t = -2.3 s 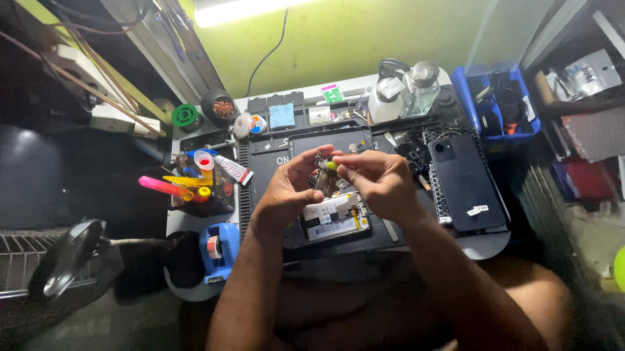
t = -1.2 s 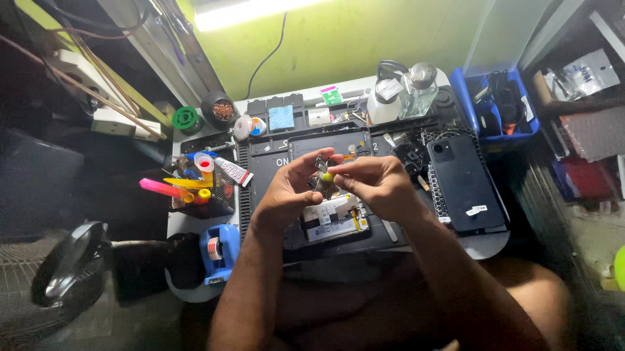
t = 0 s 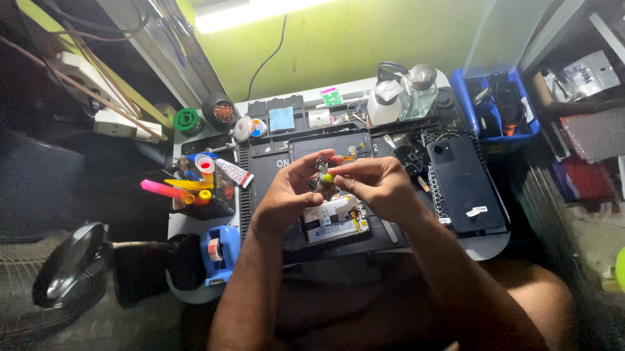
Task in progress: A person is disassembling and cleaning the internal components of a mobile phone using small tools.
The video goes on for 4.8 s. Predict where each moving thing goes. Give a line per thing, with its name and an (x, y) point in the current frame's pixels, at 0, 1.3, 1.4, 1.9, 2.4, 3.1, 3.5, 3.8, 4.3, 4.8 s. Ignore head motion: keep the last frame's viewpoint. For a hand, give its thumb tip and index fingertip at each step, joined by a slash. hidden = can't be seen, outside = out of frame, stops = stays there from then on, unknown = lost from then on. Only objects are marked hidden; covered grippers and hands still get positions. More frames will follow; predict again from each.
right hand: (331, 181)/(327, 174) (332, 178)/(329, 172) (332, 178)/(328, 171) (336, 173)/(331, 168) (330, 179)/(328, 170) (335, 171)/(335, 163) (335, 170)/(332, 163) stops

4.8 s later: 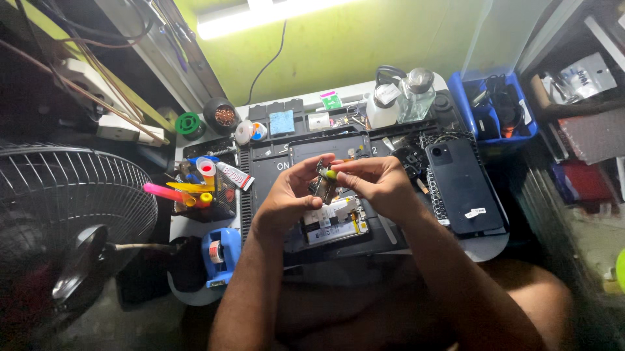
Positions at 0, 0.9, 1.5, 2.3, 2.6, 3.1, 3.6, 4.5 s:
phone circuit board: (323, 184) (323, 184) (323, 183) (324, 185) (325, 182) (316, 174) (325, 169) (327, 171)
small yellow-green cleaning brush: (332, 175) (332, 175) (331, 170) (330, 172) (343, 157) (340, 163) (336, 175) (334, 176)
left hand: (325, 205)/(330, 155) (326, 205)/(331, 156) (326, 202)/(330, 154) (328, 204)/(330, 154) (326, 204)/(330, 156) (333, 199)/(323, 146) (327, 182)/(320, 150) (323, 176)/(323, 151)
right hand: (332, 174)/(329, 167) (332, 174)/(329, 166) (330, 180)/(326, 173) (337, 169)/(333, 163) (346, 162)/(345, 153) (341, 163)/(340, 153) (340, 172)/(338, 166) (339, 175)/(334, 169)

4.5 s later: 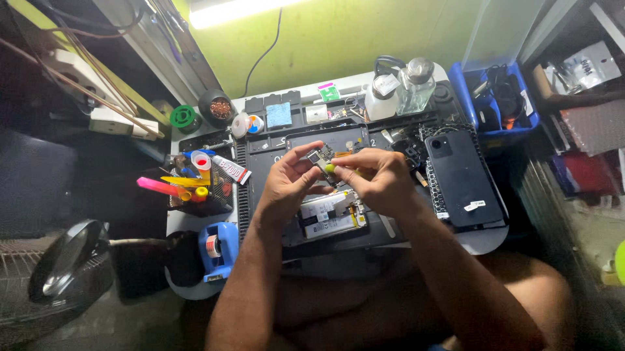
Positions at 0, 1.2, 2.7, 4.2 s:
phone circuit board: (324, 164) (313, 191) (315, 190) (318, 190)
small yellow-green cleaning brush: (332, 169) (317, 187) stops
left hand: (321, 169)/(320, 143) (306, 190)/(306, 184) (311, 200)/(310, 195) (313, 201)/(312, 195)
right hand: (337, 168)/(331, 162) (324, 191)/(321, 184) stops

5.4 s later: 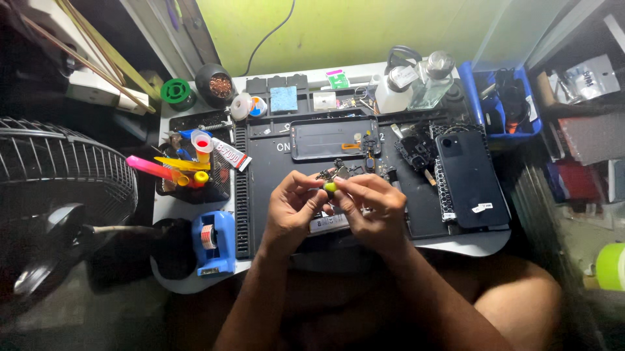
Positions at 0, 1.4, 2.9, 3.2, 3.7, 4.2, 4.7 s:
phone circuit board: (332, 179) (328, 181) (327, 189) (324, 188) (326, 185) (305, 173) (300, 172)
small yellow-green cleaning brush: (331, 187) (336, 177) (340, 175) (340, 175) (341, 170) (393, 148) (361, 193)
left hand: (324, 191)/(322, 187) (317, 188)/(314, 188) (333, 206)/(323, 176) (329, 204)/(319, 176) (332, 205)/(322, 173) (302, 194)/(291, 159) (301, 190)/(285, 160)
right hand: (331, 190)/(331, 180) (338, 180)/(339, 171) (344, 177)/(343, 168) (348, 175)/(344, 167) (349, 173)/(346, 165) (403, 155)/(402, 139) (348, 210)/(347, 174)

